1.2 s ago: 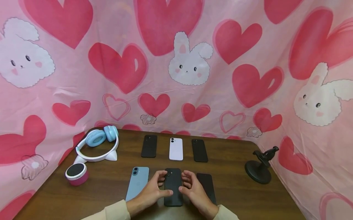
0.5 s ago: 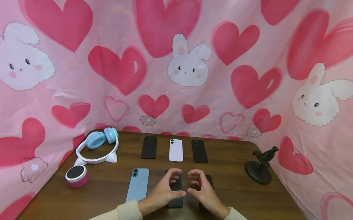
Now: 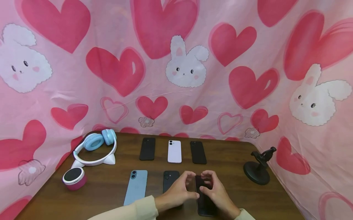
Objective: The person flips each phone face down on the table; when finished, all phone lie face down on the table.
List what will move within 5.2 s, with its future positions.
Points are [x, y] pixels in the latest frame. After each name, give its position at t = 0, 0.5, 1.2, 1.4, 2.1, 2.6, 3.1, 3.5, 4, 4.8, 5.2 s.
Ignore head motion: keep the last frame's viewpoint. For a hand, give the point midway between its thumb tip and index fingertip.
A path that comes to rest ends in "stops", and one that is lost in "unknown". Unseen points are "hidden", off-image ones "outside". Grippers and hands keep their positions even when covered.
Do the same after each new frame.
pink smartphone: [205, 195] [205, 195] [204, 195] [203, 193] [203, 189] stops
left hand: [198, 187] [202, 195] [201, 194] [201, 193] [202, 184] [205, 182] [205, 186] [202, 190] stops
right hand: [201, 182] [211, 180] [210, 181] [209, 180] [206, 178] [206, 177] [210, 177] [212, 177] [211, 179] [211, 184] [210, 185]

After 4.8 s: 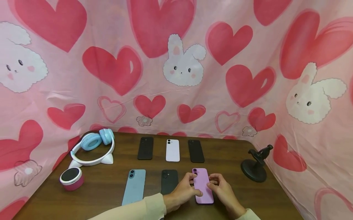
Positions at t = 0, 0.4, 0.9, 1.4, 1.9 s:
left hand: [200, 187] [200, 187] [197, 184] [190, 172] [160, 157]
right hand: [209, 182] [208, 183] [212, 177] [215, 173] [220, 162]

